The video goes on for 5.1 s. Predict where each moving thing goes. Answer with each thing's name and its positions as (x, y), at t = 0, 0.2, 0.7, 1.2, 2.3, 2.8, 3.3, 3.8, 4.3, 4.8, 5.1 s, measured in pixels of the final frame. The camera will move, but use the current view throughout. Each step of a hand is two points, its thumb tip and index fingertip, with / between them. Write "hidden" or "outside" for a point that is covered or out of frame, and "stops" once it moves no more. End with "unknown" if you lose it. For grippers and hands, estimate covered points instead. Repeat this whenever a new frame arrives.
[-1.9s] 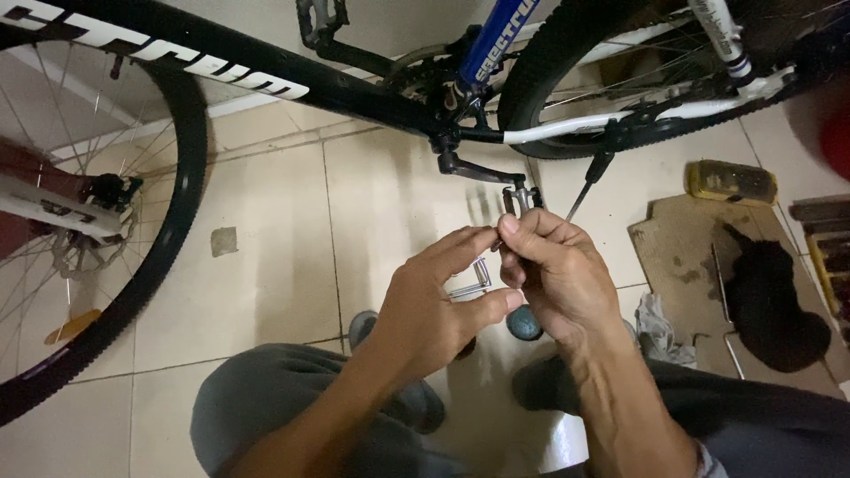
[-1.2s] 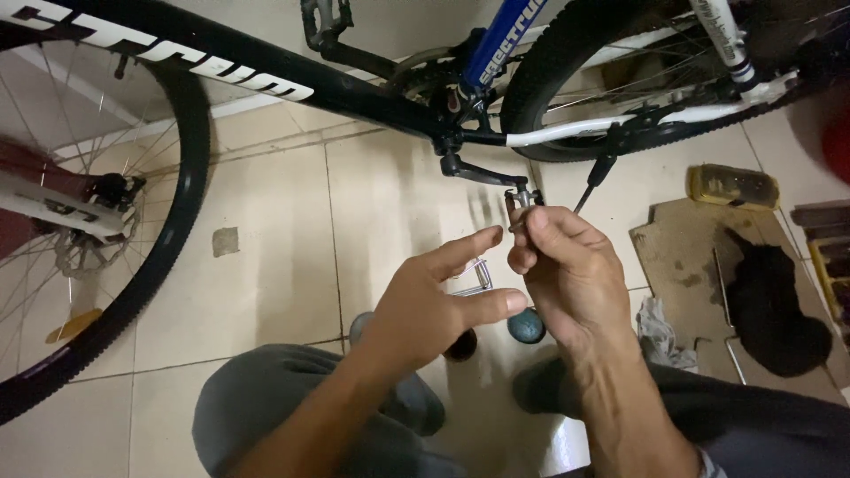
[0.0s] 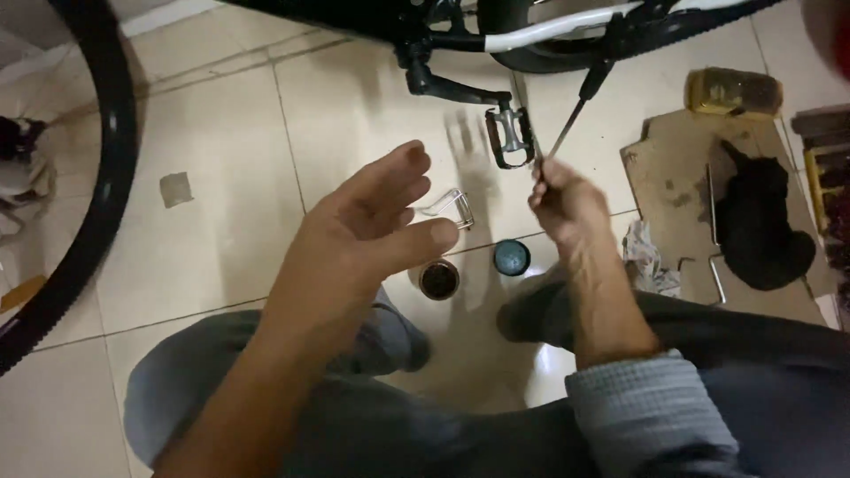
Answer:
light grey rag: (645, 260) (645, 260) (645, 260) (645, 260) (645, 260) (641, 279) (690, 359) (678, 336) stops
small dark bolt: (538, 165) (523, 221) (519, 245) hidden (510, 235) (510, 235) (510, 235) (510, 235) hidden hidden hidden
left hand: (448, 232)/(423, 153) (450, 222)/(419, 144) (452, 220)/(433, 153) (475, 224)/(450, 158) (481, 227)/(469, 140) (407, 203)/(409, 147) (399, 160)/(412, 137) (541, 233)/(510, 192) (447, 217)/(421, 186) (434, 217)/(421, 182) (430, 219)/(425, 186)
right hand: (549, 169)/(540, 160) (527, 221)/(525, 219) (523, 250)/(525, 247) (509, 248)/(538, 240) (729, 218)/(730, 190) (625, 313)/(639, 297) (774, 419)/(786, 418) (750, 314)/(740, 286) (487, 222)/(488, 219) (486, 237)/(481, 215) (484, 246)/(483, 226)

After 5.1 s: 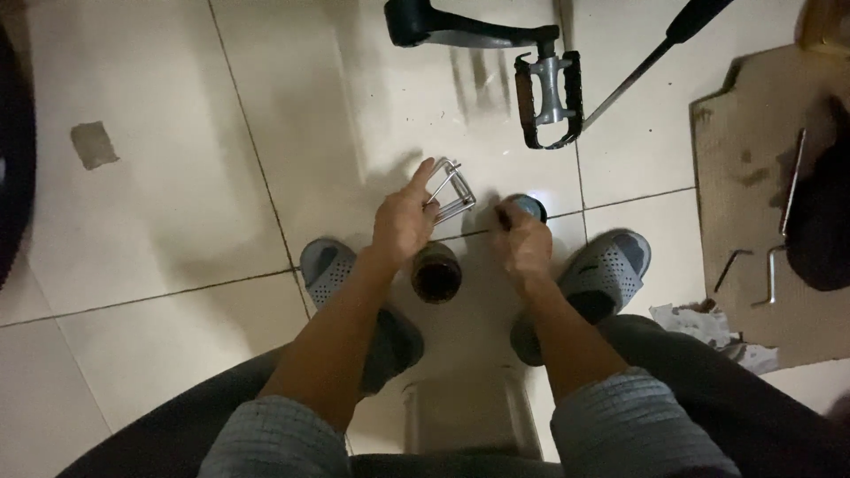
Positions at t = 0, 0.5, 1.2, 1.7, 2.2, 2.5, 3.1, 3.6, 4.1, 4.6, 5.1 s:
silver wire bottle cage: (450, 191) (452, 185) (459, 187) (468, 182) (468, 185) (467, 185) (461, 181) (455, 182) (451, 182) (448, 178) (443, 180)
small hex key: hidden (467, 173) (477, 171) (490, 165) (495, 169) (494, 169) (478, 173) (495, 167) (486, 202) (480, 227) (475, 247)
left hand: (432, 208)/(427, 162) (439, 207)/(424, 158) (442, 204)/(435, 150) (447, 202)/(452, 147) (450, 203)/(467, 153) (443, 205)/(463, 154) (443, 202)/(450, 148) (443, 215)/(429, 143) (440, 218)/(425, 175) (448, 221)/(462, 200) (452, 215)/(456, 168)
right hand: (500, 237)/(499, 210) (481, 217)/(481, 196) (486, 196)/(484, 205) (498, 203)/(496, 192) (494, 164)/(503, 163) (491, 169)/(495, 166) (483, 166)/(480, 166) (512, 168)/(511, 169) (539, 219)/(538, 208) (492, 240)/(485, 227) (466, 184)/(467, 189)

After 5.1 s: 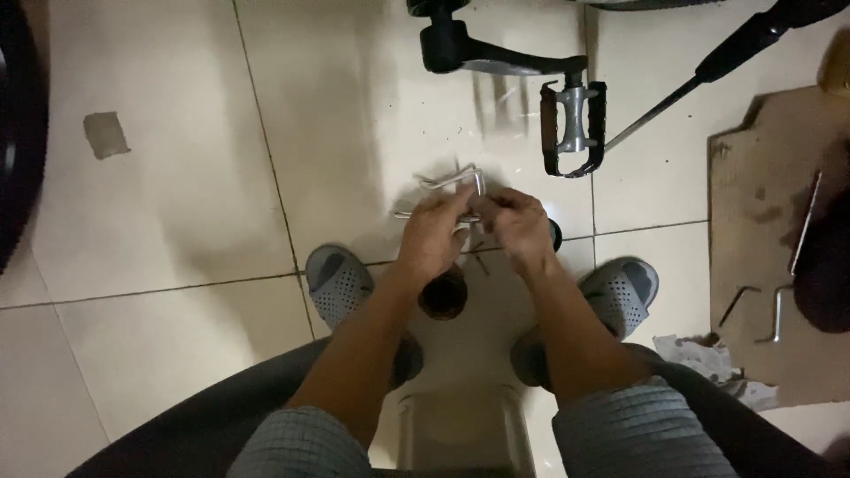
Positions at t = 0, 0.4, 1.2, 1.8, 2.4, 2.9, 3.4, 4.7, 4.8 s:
silver wire bottle cage: (454, 194) (462, 215) (403, 287) (430, 296) (426, 260) (457, 234) (458, 209) (474, 303) (474, 303)
left hand: (463, 231)/(470, 184) (490, 255)/(476, 204) (460, 323)/(449, 277) (452, 304)/(436, 272) (448, 266)/(448, 245) (428, 252)/(420, 231) (422, 274)/(410, 238) (485, 362)/(503, 299) (489, 362)/(505, 299)
right hand: (480, 202)/(480, 206) (477, 205)/(480, 207) (467, 295)/(465, 265) (465, 323)/(462, 286) (460, 316)/(450, 275) (486, 253)/(486, 226) (488, 225)/(488, 201) (514, 347)/(523, 321) (524, 340)/(529, 317)

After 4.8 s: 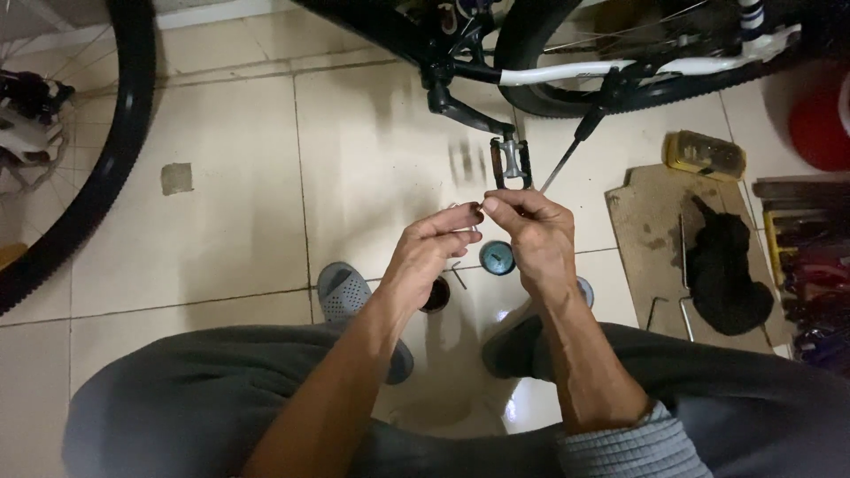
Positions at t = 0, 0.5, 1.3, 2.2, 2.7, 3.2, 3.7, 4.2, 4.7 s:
small open grease jar: (434, 295) (434, 295) (434, 295) (435, 294) (436, 279) (451, 266) stops
small dark bolt: (479, 207) (485, 206) (476, 210) (469, 284) (469, 281) (466, 252) stops
left hand: (467, 240)/(474, 207) (470, 240)/(475, 211) (475, 238)/(481, 208) (444, 317)/(416, 262) (445, 298)/(422, 267) (457, 289)/(436, 252) (452, 295)/(444, 249) stops
right hand: (484, 199)/(486, 193) (488, 199)/(492, 194) (480, 202)/(485, 198) (470, 287)/(475, 276) (470, 291)/(471, 285) (473, 254)/(472, 253) (472, 257)/(474, 259) (473, 257)/(474, 259) (471, 259)/(467, 251)

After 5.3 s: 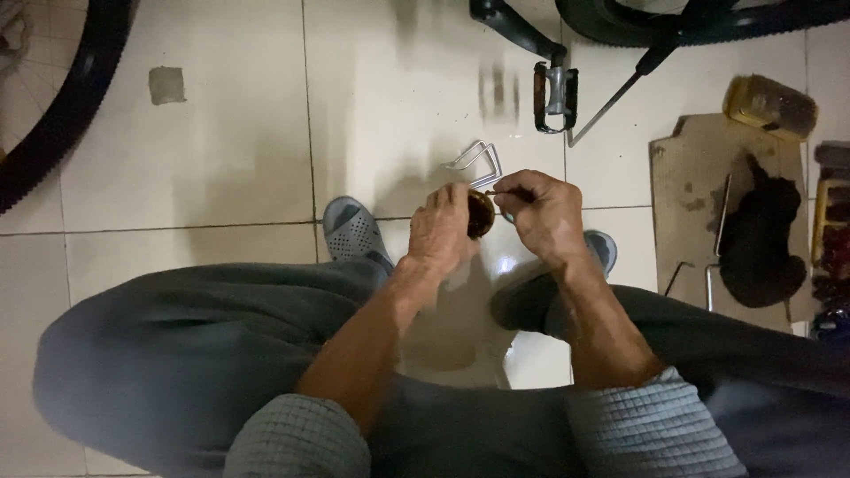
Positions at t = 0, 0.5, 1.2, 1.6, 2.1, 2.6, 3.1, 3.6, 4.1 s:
small open grease jar: (475, 214) (453, 234) (456, 241) stops
small dark bolt: (490, 193) (482, 176) (486, 141) (488, 149) (485, 151) (488, 151) (482, 151) (485, 149) (495, 155)
left hand: (469, 238)/(464, 196) (446, 254)/(439, 222) (449, 152)/(443, 106) (465, 175)/(472, 133) (473, 176)/(483, 144) (489, 162)/(484, 143) (475, 150)/(476, 138) (490, 168)/(481, 139) (514, 181)/(506, 146)
right hand: (500, 197)/(494, 190) (488, 182)/(490, 170) (495, 154)/(500, 137) (499, 159)/(501, 143) (494, 153)/(494, 146) (502, 143)/(493, 161) (481, 164)/(486, 141) (500, 152)/(490, 155) (509, 147)/(495, 190)

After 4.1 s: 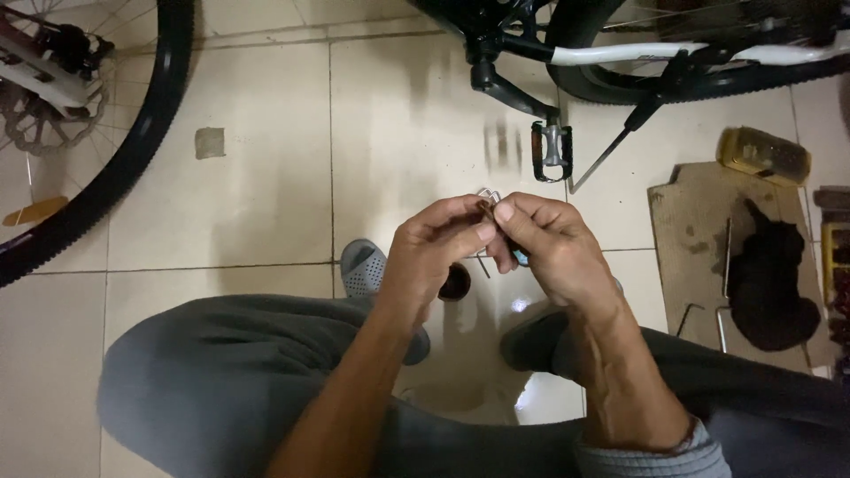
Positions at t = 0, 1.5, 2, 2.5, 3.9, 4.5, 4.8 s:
small open grease jar: (454, 281) (454, 281) (456, 277) (462, 258) (450, 240) stops
small dark bolt: (486, 208) (496, 243) hidden hidden hidden hidden hidden
left hand: (502, 230)/(496, 200) (464, 271)/(442, 233) (447, 293)/(440, 265) (450, 277)/(457, 231) (441, 285)/(446, 248) (434, 289)/(451, 258) (417, 284)/(445, 261)
right hand: (498, 201)/(487, 237) (498, 236)/(496, 238) (480, 268)/(483, 270) (497, 258)/(497, 260) (474, 239)/(470, 248) (464, 254)/(465, 255) (465, 251)/(470, 258)

